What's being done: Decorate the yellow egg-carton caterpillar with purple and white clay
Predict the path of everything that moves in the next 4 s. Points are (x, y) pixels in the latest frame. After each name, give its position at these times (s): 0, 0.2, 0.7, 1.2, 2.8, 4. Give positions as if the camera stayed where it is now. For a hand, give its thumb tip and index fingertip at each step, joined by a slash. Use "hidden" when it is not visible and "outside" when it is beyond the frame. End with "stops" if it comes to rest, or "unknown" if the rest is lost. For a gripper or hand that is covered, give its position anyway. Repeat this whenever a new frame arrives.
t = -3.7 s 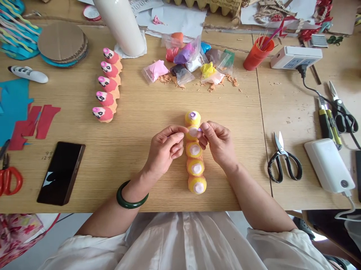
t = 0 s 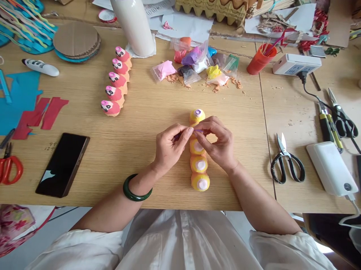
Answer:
small lump of purple clay: (176, 137) (175, 134) (173, 128) (172, 126) hidden (161, 145)
tiny strip of purple clay: (197, 130) (205, 120) (205, 117) hidden hidden hidden
left hand: (194, 128)/(190, 139) (189, 122)/(188, 128) (174, 118)/(176, 120) (170, 123)/(176, 113) unknown
right hand: (194, 132)/(194, 133) (204, 122)/(202, 124) (208, 113)/(205, 122) (209, 114)/(207, 119) (216, 111)/(213, 119) (208, 115)/(209, 122)

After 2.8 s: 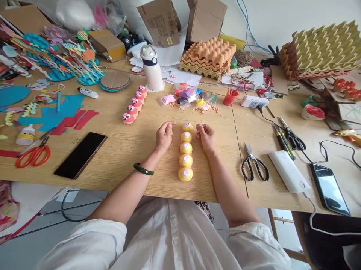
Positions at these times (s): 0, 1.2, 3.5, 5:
right hand: (197, 121)/(197, 129) (193, 124)/(195, 131) (199, 126)/(199, 129) (201, 128)/(199, 129)

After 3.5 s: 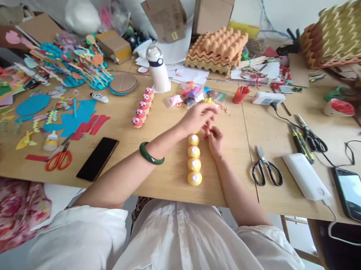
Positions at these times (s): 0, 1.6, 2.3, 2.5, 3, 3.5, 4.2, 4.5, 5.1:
small plastic bag of purple clay: (193, 92) hidden (169, 143) (167, 153) (168, 169) (167, 169) (167, 170) stops
left hand: (214, 113)/(218, 114) (192, 88)/(191, 89) (166, 142)/(164, 146) (167, 153)/(165, 160) (172, 169)/(174, 174) (168, 169)/(168, 178) (169, 172)/(165, 179) (168, 173)/(165, 178) (169, 176)/(166, 178)
right hand: (207, 129)/(207, 132) (210, 131)/(207, 132) (211, 128)/(210, 128) (195, 139)/(194, 140) (169, 167)/(175, 173) (164, 173)/(171, 179) (162, 175)/(169, 180) (163, 174)/(170, 180) (165, 177)/(170, 178)

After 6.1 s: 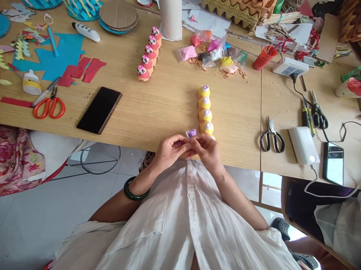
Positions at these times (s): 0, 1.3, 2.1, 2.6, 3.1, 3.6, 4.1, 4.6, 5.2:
small plastic bag of purple clay: (191, 134) (189, 125) (193, 125) (187, 125) (187, 128) (180, 136) stops
small lump of purple clay: (177, 144) (180, 133) (178, 131) (179, 134) (170, 132) (171, 120) (175, 127) (178, 132) hidden
left hand: (195, 145)/(188, 146) (195, 134)/(188, 139) (192, 130)/(185, 136) (190, 134)/(187, 136) (176, 134)/(177, 132) (172, 123)/(181, 110) (176, 135)/(184, 115) (180, 135)/(180, 132) (177, 132)/(181, 129)
right hand: (189, 138)/(191, 144) (189, 124)/(192, 135) (191, 125)/(191, 135) (189, 126)/(191, 137) (193, 133)/(198, 140) (183, 132)/(190, 139) (177, 129)/(182, 139) stops

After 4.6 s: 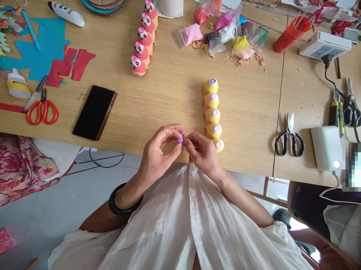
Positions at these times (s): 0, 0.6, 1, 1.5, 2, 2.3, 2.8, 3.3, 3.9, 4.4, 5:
small plastic bag of purple clay: (183, 143) (182, 143) (181, 144) (182, 142) (182, 143) (188, 143) (180, 148) (184, 149) (188, 161) (193, 172) (197, 159)
left hand: (182, 144)/(182, 140) (180, 141)/(184, 136) (175, 141)/(178, 140) (182, 143)/(182, 131) (183, 141)/(186, 130) (186, 140)/(190, 133) (191, 140)/(184, 139) (192, 139)/(191, 142) (190, 142)/(186, 155) (198, 153)/(191, 162) (196, 147)/(195, 155)
right hand: (179, 139)/(185, 148) (182, 139)/(186, 148) (184, 141)/(190, 150) (185, 143)/(193, 151) (183, 142)/(189, 150) (189, 141)/(194, 150) (188, 142)/(193, 147) (190, 142)/(196, 150) (191, 151)/(199, 153) (197, 164)/(204, 162) (201, 154)/(208, 156)

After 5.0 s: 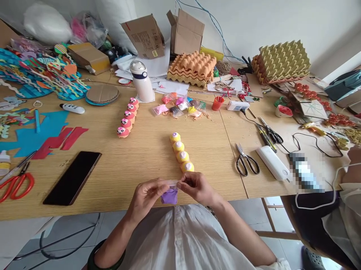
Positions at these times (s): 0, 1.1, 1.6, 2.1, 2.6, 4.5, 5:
small plastic bag of purple clay: (170, 194) (188, 112) stops
left hand: (169, 184)/(171, 192) (156, 177)/(161, 182) (156, 180)/(161, 184) (154, 183)/(161, 186) (156, 186)/(162, 190) unknown
right hand: (171, 188)/(181, 190) (195, 112)/(195, 114) (227, 167)/(223, 172) (225, 167)/(221, 173) (225, 167)/(221, 173) (229, 171)/(223, 179) (227, 169)/(223, 177)

